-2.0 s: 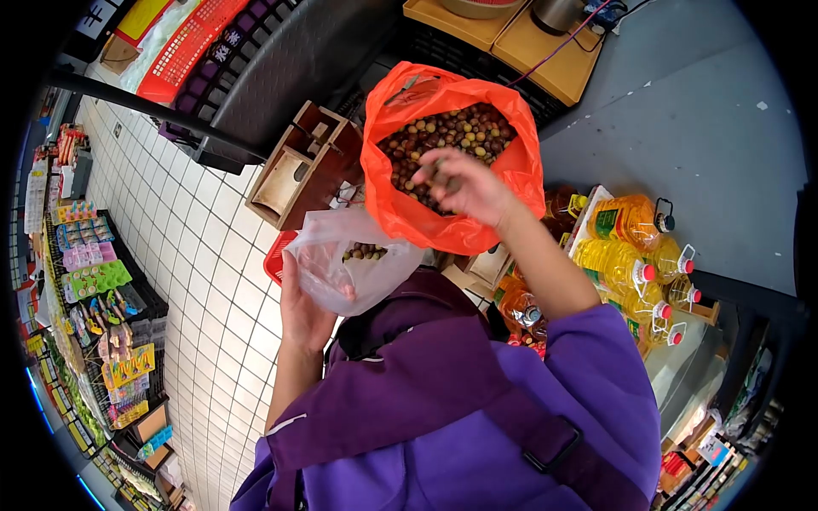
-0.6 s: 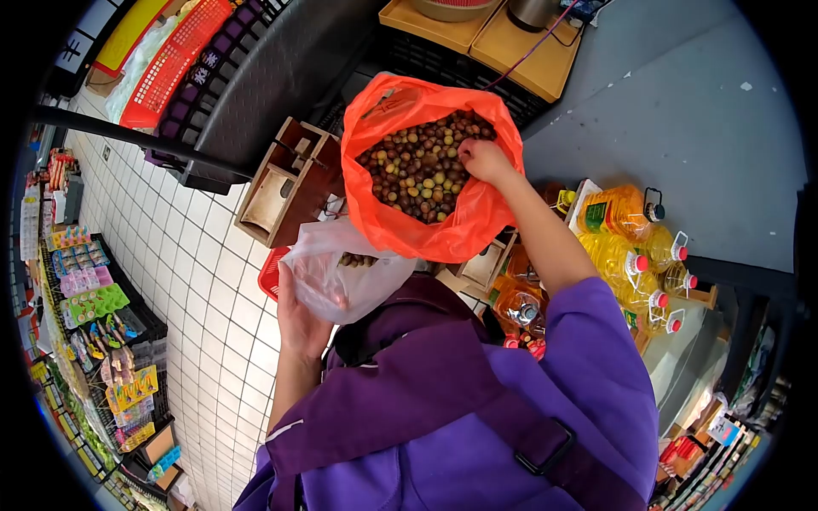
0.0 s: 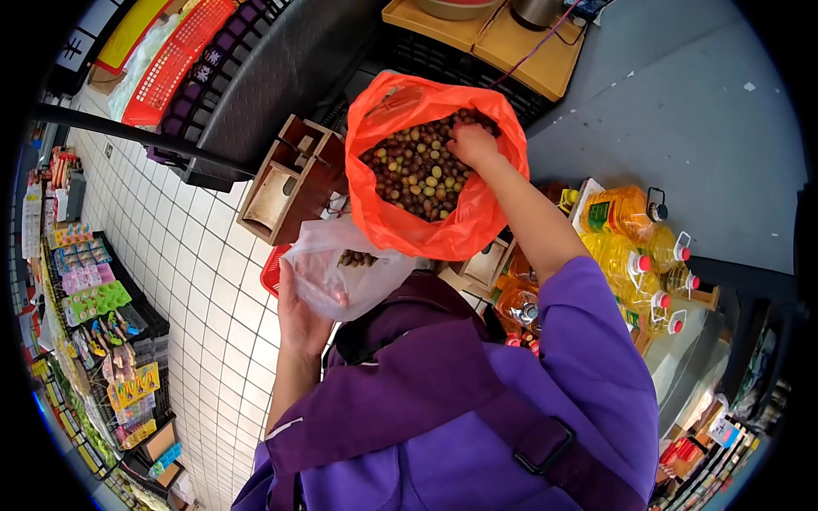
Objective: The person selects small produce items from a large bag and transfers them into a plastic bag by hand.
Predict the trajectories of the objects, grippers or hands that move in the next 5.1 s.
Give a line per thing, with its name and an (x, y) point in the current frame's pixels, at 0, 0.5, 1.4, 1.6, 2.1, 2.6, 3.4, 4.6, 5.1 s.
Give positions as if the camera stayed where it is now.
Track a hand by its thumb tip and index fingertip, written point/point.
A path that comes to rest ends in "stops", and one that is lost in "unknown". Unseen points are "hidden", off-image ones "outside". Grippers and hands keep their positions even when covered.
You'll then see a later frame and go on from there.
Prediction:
left hand: (279, 260)/(316, 240) (281, 258)/(319, 237) (284, 262)/(321, 240) (281, 262)/(317, 242) (277, 261)/(314, 241) (273, 271)/(304, 243) (273, 266)/(310, 242) (269, 279)/(303, 248) (273, 273)/(310, 245)
right hand: (447, 147)/(456, 137) (458, 159)/(460, 155) (459, 170)/(451, 154) (448, 176)/(444, 160) (402, 208)/(404, 204) (433, 180)/(430, 169) (435, 193)/(423, 178) (452, 170)/(450, 162) (434, 158)/(434, 152)

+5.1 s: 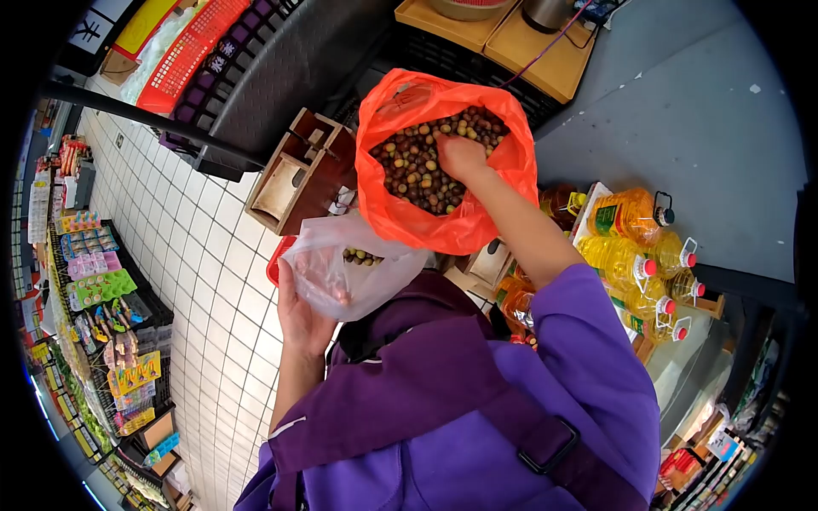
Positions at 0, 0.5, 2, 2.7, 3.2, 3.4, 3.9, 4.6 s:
right hand: (442, 154)/(442, 148) (422, 145)/(420, 147) (396, 205)/(392, 200) (470, 156)/(461, 137) (435, 151)/(435, 149) (425, 132)/(432, 116) (402, 182)/(401, 165) (450, 130)/(428, 134)

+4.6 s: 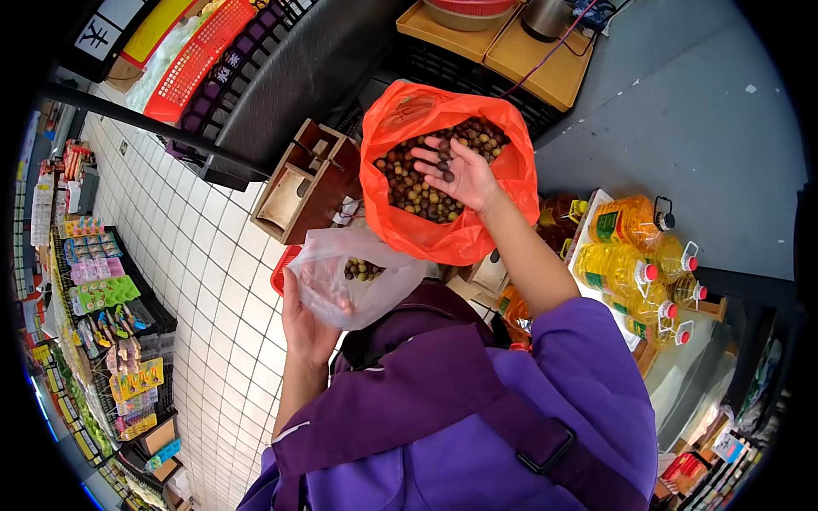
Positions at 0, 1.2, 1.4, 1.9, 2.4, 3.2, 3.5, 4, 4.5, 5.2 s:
translucent white plastic bag: (354, 278) (337, 276) (337, 274) (355, 262) (350, 260) (307, 293) (295, 286) (291, 272) (340, 278) (379, 255)
left hand: (282, 268)/(317, 242) (270, 257)/(302, 255) (268, 256)/(298, 259) (284, 239)/(316, 242) (284, 239)/(319, 233) (215, 303)/(250, 268) (240, 278)/(210, 261) (260, 305)/(249, 284) (282, 285)/(301, 275) (279, 254)/(310, 231)
right hand: (452, 141)/(430, 145) (450, 170)/(439, 156) (473, 150)/(470, 137) (439, 164)/(446, 145) (462, 164)/(455, 156) (336, 231)/(335, 213) (293, 259)/(292, 261) (312, 202)/(302, 216) (373, 225)/(368, 233) unknown

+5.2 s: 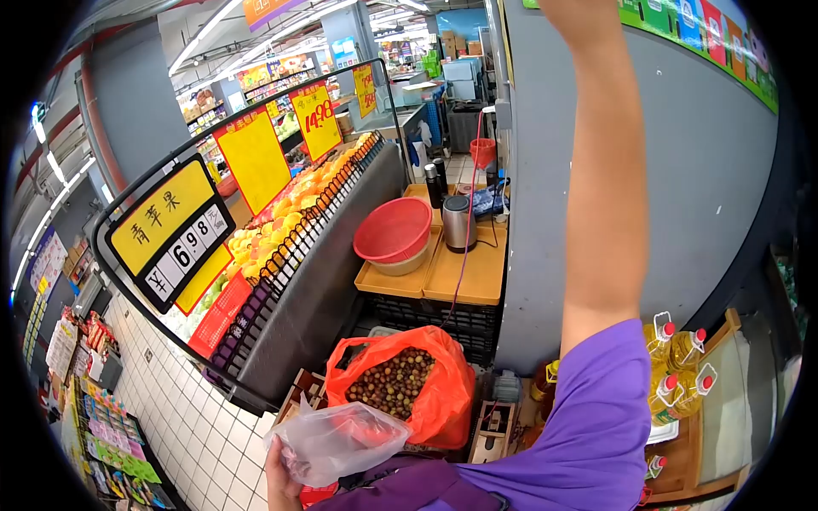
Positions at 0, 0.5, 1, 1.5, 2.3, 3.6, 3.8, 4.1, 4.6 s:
translucent white plastic bag: (337, 442) (339, 443) (329, 455) (333, 462) (342, 456) stops
left hand: (274, 435)/(293, 428) (276, 434)/(296, 427) (269, 444)/(293, 436) (280, 450)/(303, 455) (298, 443)/(318, 450) (304, 441)/(316, 446) stops
right hand: outside outside (344, 354)/(349, 355) (408, 414)/(407, 376) (369, 339)/(368, 335) (395, 376)/(401, 373) (403, 359)/(406, 358) (395, 371)/(403, 366) (393, 356)/(392, 356)

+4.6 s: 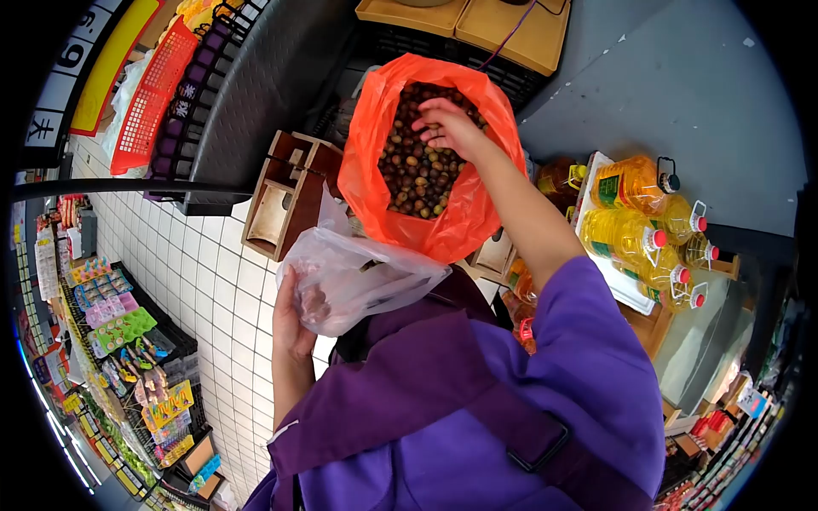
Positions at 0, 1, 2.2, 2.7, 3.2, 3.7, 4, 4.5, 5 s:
small green round fruit: hidden hidden hidden hidden (451, 125) (418, 182) (394, 225) hidden hidden
left hand: (287, 269)/(309, 271) (282, 267)/(307, 270) (274, 277)/(309, 254) (278, 269)/(314, 249) (276, 270)/(312, 249) stops
right hand: (426, 112)/(422, 112) (413, 176)/(411, 155) (416, 168)/(409, 146) (450, 120)/(456, 100) (451, 117)/(449, 117) (423, 170)/(426, 160) (379, 240)/(378, 229) (431, 135)/(430, 122) (410, 131)/(407, 118)

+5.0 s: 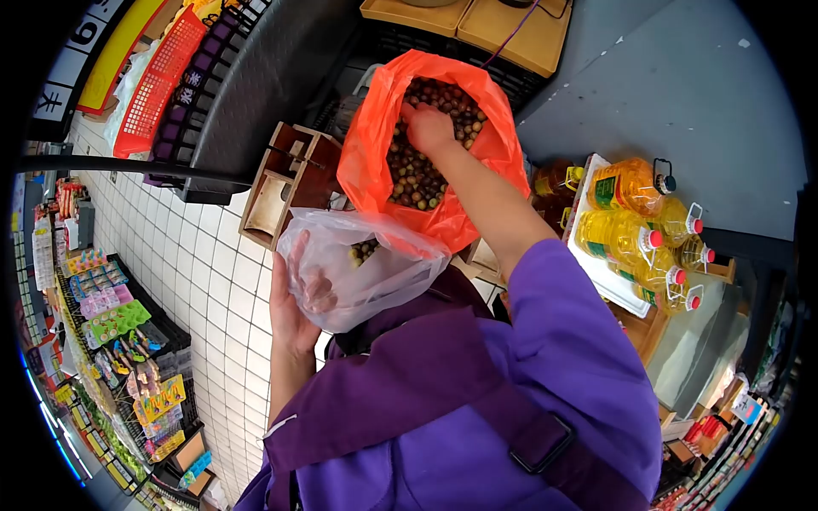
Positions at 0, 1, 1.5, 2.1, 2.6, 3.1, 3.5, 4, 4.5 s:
large orange bag of small fruits: (432, 149) (424, 137) (415, 134) (419, 146) stops
handful of small yellow-green fruits: hidden hidden hidden hidden hidden (429, 162) (443, 142) (427, 172) (408, 209)
left hand: (274, 255)/(304, 233) (264, 264)/(297, 242) (276, 258)/(307, 239) (275, 266)/(312, 252) (278, 265)/(310, 248) (278, 265)/(312, 250) (277, 262)/(315, 250) (273, 269)/(310, 255) (267, 267)/(307, 246)
right hand: (411, 125)/(408, 112) (436, 208)/(431, 199) (441, 205)/(437, 195) (406, 166)/(396, 153) (394, 187)/(382, 179) (430, 164)/(419, 157) (445, 119)/(430, 127) (414, 186)/(400, 160) (375, 200)/(374, 200)

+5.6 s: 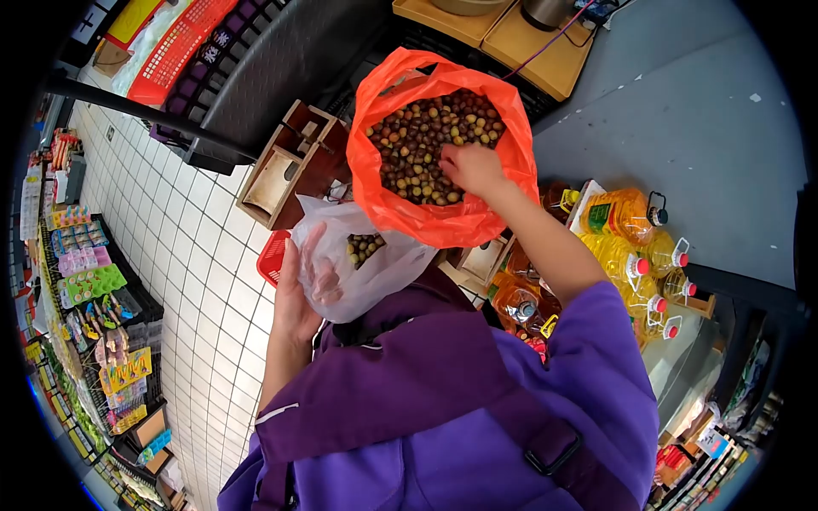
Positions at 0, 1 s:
right hand: (448, 168)/(449, 162) (407, 148)/(411, 138)

